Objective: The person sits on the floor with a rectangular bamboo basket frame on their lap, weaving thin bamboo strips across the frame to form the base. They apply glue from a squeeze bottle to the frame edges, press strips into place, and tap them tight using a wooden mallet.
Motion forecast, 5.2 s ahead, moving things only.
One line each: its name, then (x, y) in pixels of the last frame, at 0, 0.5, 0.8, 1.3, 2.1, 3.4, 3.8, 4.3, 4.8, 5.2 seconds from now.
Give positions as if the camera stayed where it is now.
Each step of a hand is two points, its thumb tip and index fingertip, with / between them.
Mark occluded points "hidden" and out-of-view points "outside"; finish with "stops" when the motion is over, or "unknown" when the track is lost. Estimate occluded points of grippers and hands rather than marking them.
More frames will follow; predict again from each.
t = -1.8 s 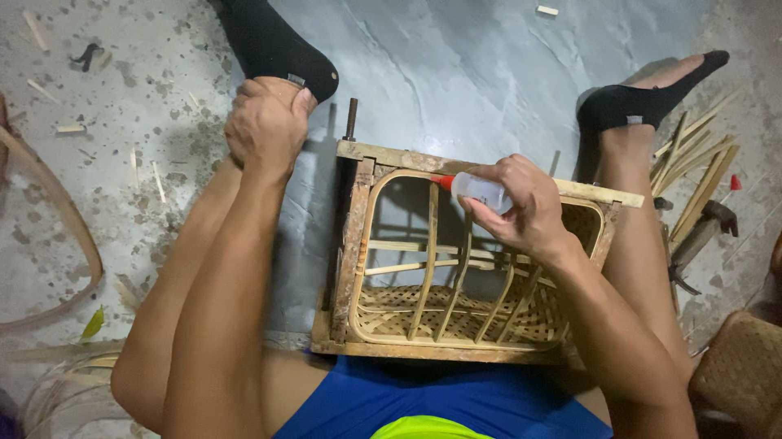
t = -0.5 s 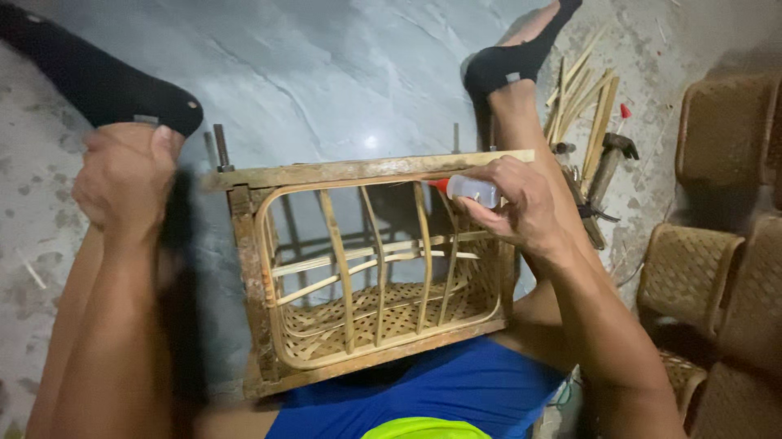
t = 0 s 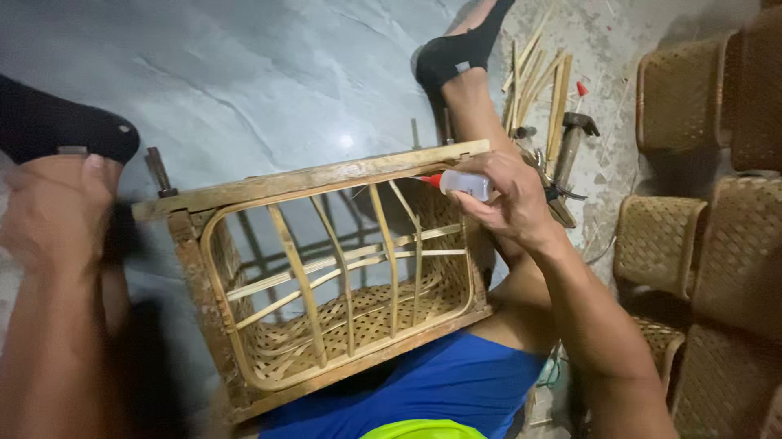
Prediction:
glue squeeze bottle with red nozzle: (461, 184) (489, 182) (509, 183) (356, 200) (285, 194) (608, 318) hidden hidden hidden (584, 305)
wooden frame with woven bamboo basket: (332, 274) (332, 274) (332, 274) (332, 274) (332, 274) (332, 274) (332, 274) (363, 226) (285, 138) (299, 199)
left hand: (93, 164)/(38, 184) (91, 160)/(68, 168) (93, 168)/(78, 174) (101, 132)/(44, 150) (115, 121)/(48, 143) (108, 120)/(51, 111) (11, 49)/outside (76, 107)/(9, 100) (363, 81)/(289, 68) (386, 334)/(359, 313)
right hand: (455, 191)/(462, 166) (477, 187)/(487, 169) (495, 189)/(510, 171) (361, 212)/(357, 178) (298, 200)/(292, 170) (573, 227)/(585, 221) (520, 89)/(532, 74) (549, 126)/(557, 111) (382, 114)/(361, 109) (420, 175)/(391, 162)

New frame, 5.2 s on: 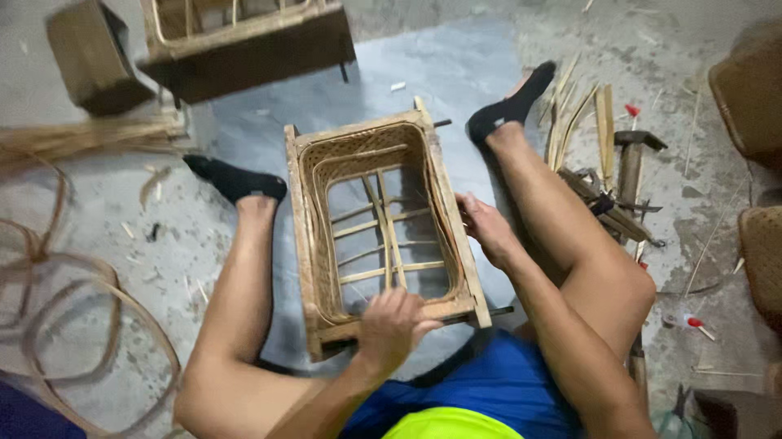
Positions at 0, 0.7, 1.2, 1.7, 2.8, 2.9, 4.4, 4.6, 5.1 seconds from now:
wooden frame with woven bamboo basket: (381, 226) (394, 250) (396, 240) (397, 244) (391, 248) (395, 250) (415, 278) stops
long knife with wooden handle: (637, 348) (637, 348) (637, 348) (637, 348) (637, 348) (637, 348) (671, 393) (672, 418) (621, 416)
rounded rectangular bamboo hoop: hidden hidden hidden (399, 241) hidden hidden (642, 176) stops
left hand: (439, 328)/(415, 305) (352, 287)/(317, 261) (356, 276)/(322, 250) (347, 273)/(324, 255) (349, 293)/(328, 272) (347, 293)/(328, 273) (537, 363)/(550, 373) (544, 370)/(556, 377) (527, 371)/(537, 382)
right hand: (468, 198)/(450, 194) (460, 246)/(475, 197) (461, 228)/(478, 181) (341, 259)/(340, 253) unknown

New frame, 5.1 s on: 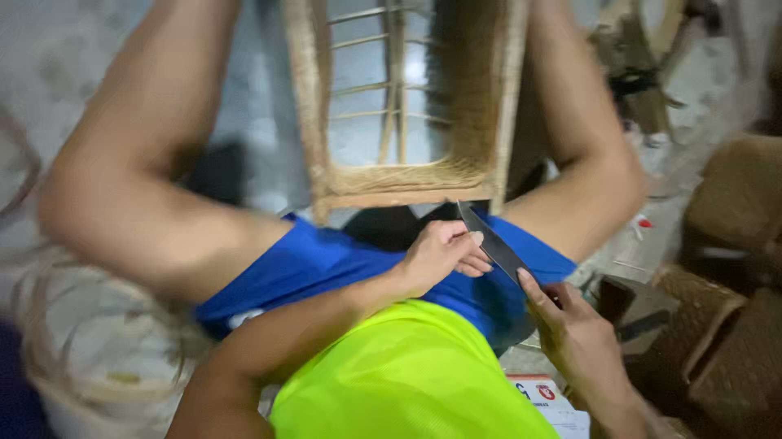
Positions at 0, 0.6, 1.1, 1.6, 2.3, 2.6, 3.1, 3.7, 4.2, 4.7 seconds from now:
wooden frame with woven bamboo basket: (403, 85) (403, 85) (403, 85) (391, 61) (383, 62) (375, 69) (372, 69) (378, 65) (406, 47) (393, 40)
long knife with wooden handle: (532, 283) (425, 251) (481, 252) outside outside outside outside outside outside (575, 269)
left hand: (473, 233)/(477, 245) (386, 222)/(402, 226) (410, 232)/(407, 192) outside outside outside outside outside (586, 81)/(611, 62) (477, 43)/(469, 19)
right hand: (529, 305)/(510, 266) (467, 288)/(434, 246) (495, 251)/(447, 206) (462, 104)/(516, 50) (460, 127)/(503, 76) (453, 129)/(498, 78) (445, 137)/(489, 85) (444, 134)/(492, 83) (612, 180)/(655, 131) (597, 212)/(606, 207)

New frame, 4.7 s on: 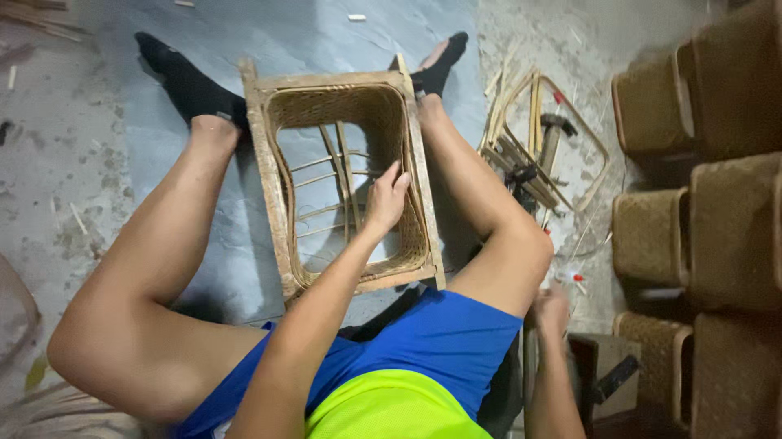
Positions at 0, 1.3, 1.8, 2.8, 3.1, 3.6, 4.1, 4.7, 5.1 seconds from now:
wooden frame with woven bamboo basket: (342, 183) (350, 174) (343, 181) (292, 193) (287, 196) (296, 211) (323, 197) (329, 164) (323, 158)
long knife with wooden handle: (532, 335) hidden hidden (508, 332) (508, 332) (508, 332) (508, 332) hidden hidden
left hand: (404, 175)/(396, 161) (423, 176)/(420, 156) (403, 200)/(403, 171) (233, 202)/(216, 197) (230, 201)/(218, 196) (237, 197)/(227, 178) (249, 178)/(236, 175) (138, 174)/(123, 162) (79, 379)/(79, 382)
right hand: (541, 283)/(548, 278) (439, 157)/(446, 144) (410, 167)/(421, 144) (238, 197)/(239, 204) (232, 195)/(232, 205) (259, 240)/(240, 205) (261, 239)/(250, 207) (406, 154)/(411, 127) (408, 159)/(414, 132)

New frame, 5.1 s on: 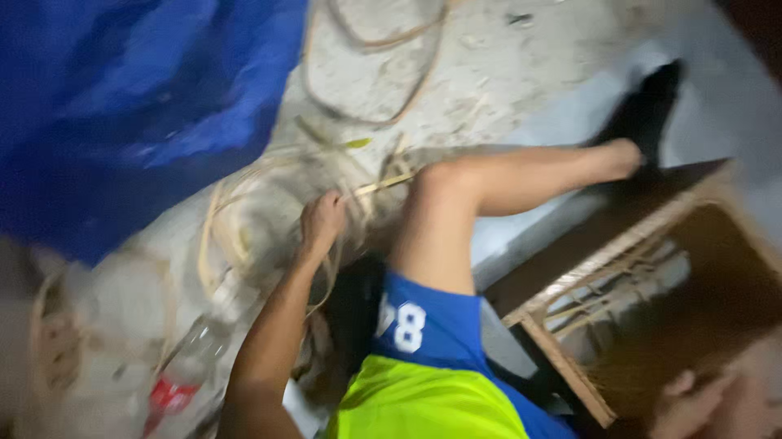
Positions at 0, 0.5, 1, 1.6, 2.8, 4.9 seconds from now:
wooden frame with woven bamboo basket: (648, 299) (650, 328) (640, 330) (700, 386) stops
long thin bamboo strip: hidden hidden outside (570, 88) (638, 341) hidden
left hand: (348, 197)/(342, 195) (575, 49)/(566, 57) (655, 4)/outside (666, 395)/(718, 392) (565, 203)/(556, 201) unknown
right hand: (684, 370)/(726, 368) (667, 400)/(714, 403) (648, 405)/(674, 405) (693, 394)/(703, 381) outside unknown

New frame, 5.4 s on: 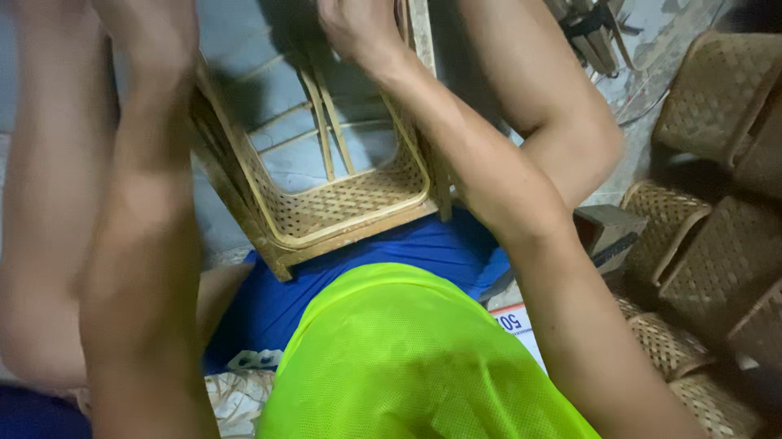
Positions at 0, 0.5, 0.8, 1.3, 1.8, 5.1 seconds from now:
long thin bamboo strip: hidden (359, 218) (358, 217) (348, 211) (353, 199) (355, 194)

